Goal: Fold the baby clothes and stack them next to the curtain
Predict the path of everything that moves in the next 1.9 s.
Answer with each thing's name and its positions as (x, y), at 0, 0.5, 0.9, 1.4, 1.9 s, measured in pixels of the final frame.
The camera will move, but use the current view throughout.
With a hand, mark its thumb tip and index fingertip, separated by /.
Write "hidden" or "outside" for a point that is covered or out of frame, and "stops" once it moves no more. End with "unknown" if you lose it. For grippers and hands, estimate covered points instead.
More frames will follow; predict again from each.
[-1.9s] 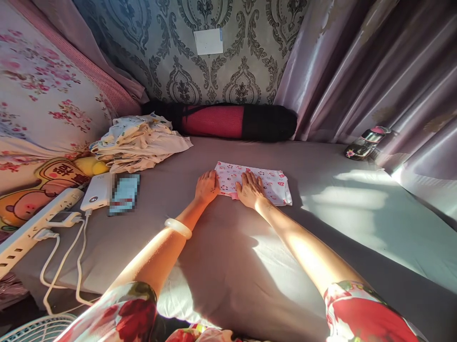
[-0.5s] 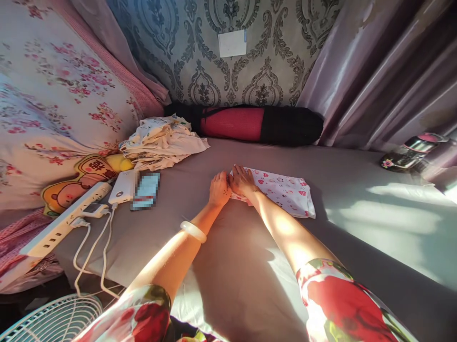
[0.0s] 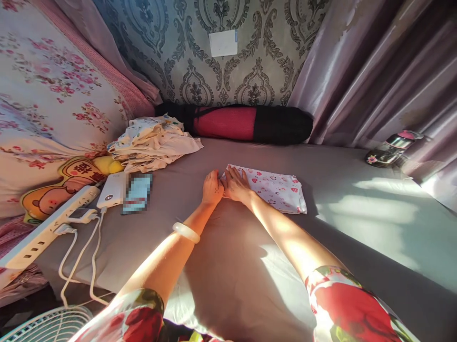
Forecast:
left hand: (217, 180)/(221, 171) (224, 180)/(227, 172) (234, 184)/(235, 177) stops
right hand: (223, 180)/(225, 171) (234, 177)/(235, 169) (245, 178)/(248, 171) (263, 186)/(264, 178) (270, 184)/(271, 175)

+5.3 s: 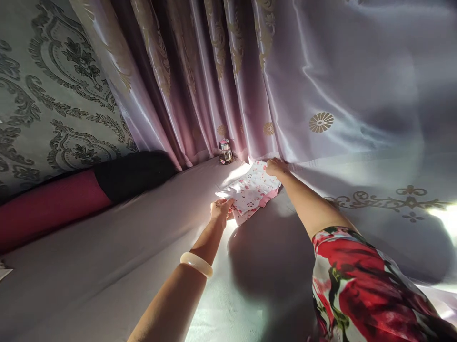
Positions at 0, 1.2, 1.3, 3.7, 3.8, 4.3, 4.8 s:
white and pink patterned baby garment: (251, 190) (245, 195) (245, 196) (223, 210) stops
cream printed button-up baby shirt: hidden hidden hidden outside outside outside (16, 297)
left hand: (236, 197)/(232, 202) (238, 214)/(239, 211) (231, 212)/(233, 212) outside unknown
right hand: (265, 168)/(266, 165) (255, 180)/(256, 176) (242, 188)/(242, 183) (196, 249)/(196, 233) (197, 248)/(197, 232) (196, 246)/(196, 233) (186, 244)/(185, 233)

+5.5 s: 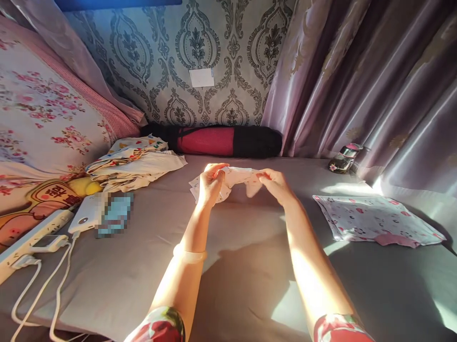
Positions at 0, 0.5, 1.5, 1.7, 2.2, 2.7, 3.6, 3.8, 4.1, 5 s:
cream printed button-up baby shirt: (232, 181) (258, 201) (271, 192) (270, 186) (275, 195) (262, 191) (251, 199) (252, 200) (255, 207) (230, 188)
left hand: (226, 171)/(230, 167) (247, 185)/(245, 184) (259, 182)/(257, 192) (262, 197)/(262, 195) (259, 195)/(255, 190) (227, 169)/(224, 173) (229, 171)/(227, 177) (228, 170)/(225, 178) (226, 189)/(222, 191) (188, 145)/(188, 147)

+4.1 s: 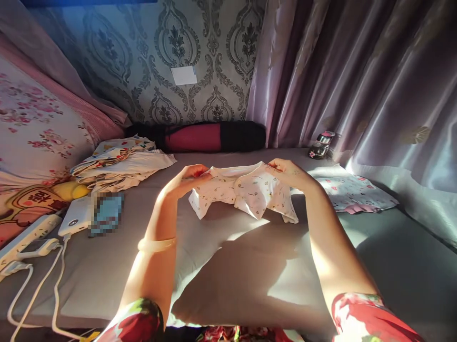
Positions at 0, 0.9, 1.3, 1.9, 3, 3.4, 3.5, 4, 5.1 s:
cream printed button-up baby shirt: (241, 190) (217, 173) (221, 160) (226, 168) (225, 219) (225, 221) (225, 220) (225, 209) (224, 206)
left hand: (214, 175)/(211, 179) (175, 136)/(174, 138) (175, 142)/(178, 143) (180, 138)/(184, 140) (194, 176)/(197, 179) (202, 185)/(203, 187) (202, 184)/(203, 185) (203, 178)/(205, 180) (190, 185)/(182, 191)
right hand: (263, 170)/(265, 173) (265, 140)/(265, 140) (266, 140)/(263, 141) (263, 137)/(262, 139) (258, 177)/(256, 180) (255, 187)/(252, 190) (254, 186)/(252, 190) (251, 179)/(251, 183) (267, 184)/(272, 191)

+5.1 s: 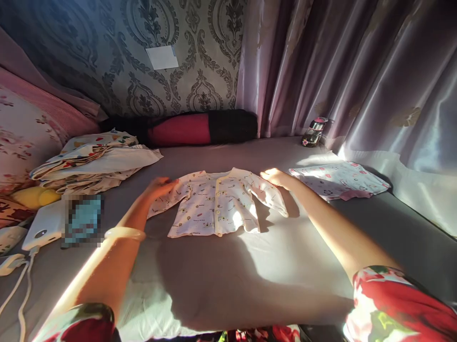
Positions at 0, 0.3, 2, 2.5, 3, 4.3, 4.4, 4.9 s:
left hand: (178, 181)/(169, 189) (165, 195)/(157, 200) (181, 220)/(175, 209) (185, 216)/(184, 203) (266, 231)/(259, 228) (235, 216)/(225, 201) (236, 214)/(226, 199) (231, 210)/(219, 194)
right hand: (260, 175)/(266, 182) (270, 189)/(274, 193) (255, 222)/(266, 227) (259, 209)/(268, 219) (258, 189)/(250, 193) (224, 181)/(229, 174) (230, 176)/(229, 174) (236, 171)/(233, 172)

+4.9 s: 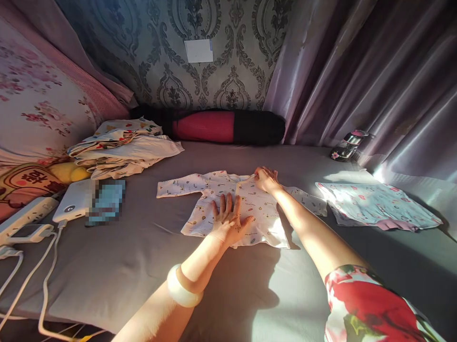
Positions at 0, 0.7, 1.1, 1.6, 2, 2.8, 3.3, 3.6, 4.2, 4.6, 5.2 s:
left hand: (251, 218)/(238, 198) (233, 206)/(222, 192) (229, 201)/(222, 192) (199, 201)/(196, 200) (201, 202)/(196, 206) (248, 195)/(248, 194) (272, 191)/(277, 189) (272, 193)/(274, 187) (280, 202)/(276, 186) (284, 204)/(274, 184) (231, 179)/(232, 176)
right hand: (258, 176)/(254, 176) (224, 173)/(218, 173) (225, 172)/(221, 168) (248, 209)/(246, 197) (246, 249)/(236, 230) (316, 192)/(307, 191) (317, 203)/(314, 198) (320, 201)/(319, 202) (330, 183)/(325, 188) (321, 182)/(318, 184) (267, 170)/(267, 171)

